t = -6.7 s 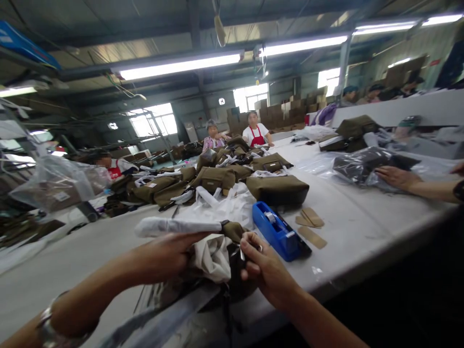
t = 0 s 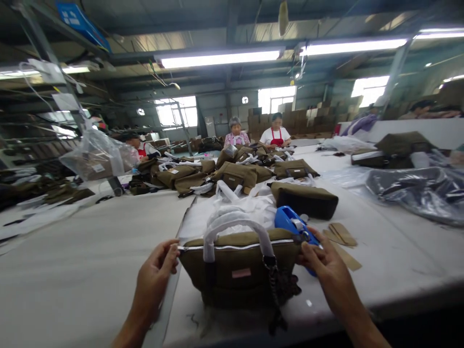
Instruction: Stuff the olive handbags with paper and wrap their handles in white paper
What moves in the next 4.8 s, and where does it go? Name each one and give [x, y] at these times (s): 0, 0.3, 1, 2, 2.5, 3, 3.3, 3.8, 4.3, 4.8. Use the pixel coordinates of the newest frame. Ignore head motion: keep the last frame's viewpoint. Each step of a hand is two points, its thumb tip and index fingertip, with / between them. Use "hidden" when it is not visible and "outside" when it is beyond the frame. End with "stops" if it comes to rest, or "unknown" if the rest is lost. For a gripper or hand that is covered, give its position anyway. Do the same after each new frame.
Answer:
olive handbag: [239, 269] [245, 273] [248, 285] [261, 292] [253, 279] [247, 269] [244, 263] [248, 274] [245, 277] [248, 269]
white paper strip: hidden hidden hidden hidden hidden hidden [287, 201] [255, 260] [291, 226] [286, 215]
left hand: [180, 248]/[180, 248] [216, 253]/[214, 235] [221, 243]/[213, 208] [250, 224]/[255, 254] unknown
right hand: [301, 245]/[304, 231] [274, 267]/[279, 246] [268, 268]/[265, 256] [272, 250]/[261, 229] [288, 245]/[281, 240] [255, 229]/[256, 233] [287, 212]/[280, 215] [267, 274]/[261, 292] [296, 227]/[288, 216] [295, 217]/[288, 217]

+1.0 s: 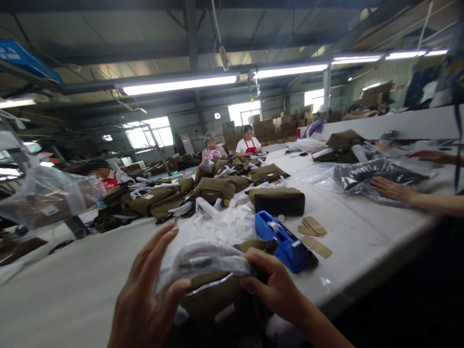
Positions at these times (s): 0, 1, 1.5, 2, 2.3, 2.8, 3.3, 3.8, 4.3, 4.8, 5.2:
olive handbag: [218, 304] [228, 308] [222, 297] [217, 288] [214, 283] [218, 293] [217, 297] [219, 288] [220, 287] [213, 292] [198, 312]
white paper strip: hidden hidden hidden hidden [258, 208] [228, 275] [262, 231] [260, 222] [258, 240] [233, 289] [220, 295]
left hand: [186, 267]/[177, 233] [210, 241]/[222, 270] unknown
right hand: [239, 280]/[237, 269] [239, 261]/[230, 242] [265, 250]/[259, 247] [237, 241]/[239, 245] [259, 219]/[256, 222] [237, 287]/[238, 308] [264, 232]/[259, 222] [266, 222]/[262, 222] [259, 223]/[258, 227] [236, 286]/[236, 295] [203, 268]/[201, 264]

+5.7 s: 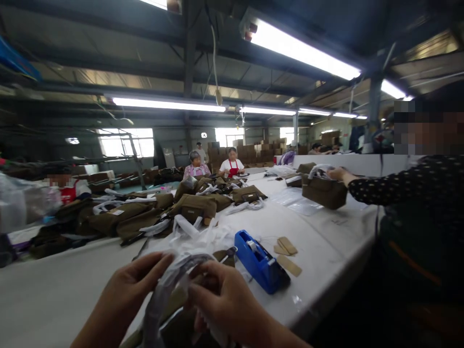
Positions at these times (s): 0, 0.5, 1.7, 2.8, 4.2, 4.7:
olive handbag: [185, 314] [181, 333] [178, 338] [195, 317] [172, 303] [172, 303]
white paper strip: [185, 276] [171, 257] [177, 263] [180, 262] [160, 286] [160, 286]
left hand: [177, 260]/[176, 260] [171, 247]/[168, 243] [174, 263]/[170, 243] [189, 264]/[186, 248] [188, 339]/[199, 316] [232, 338]/[237, 337]
right hand: [185, 288]/[186, 286] [181, 284]/[179, 278] [185, 266]/[180, 263] [230, 281]/[222, 275] [238, 282]/[234, 286] [253, 286]/[252, 293]

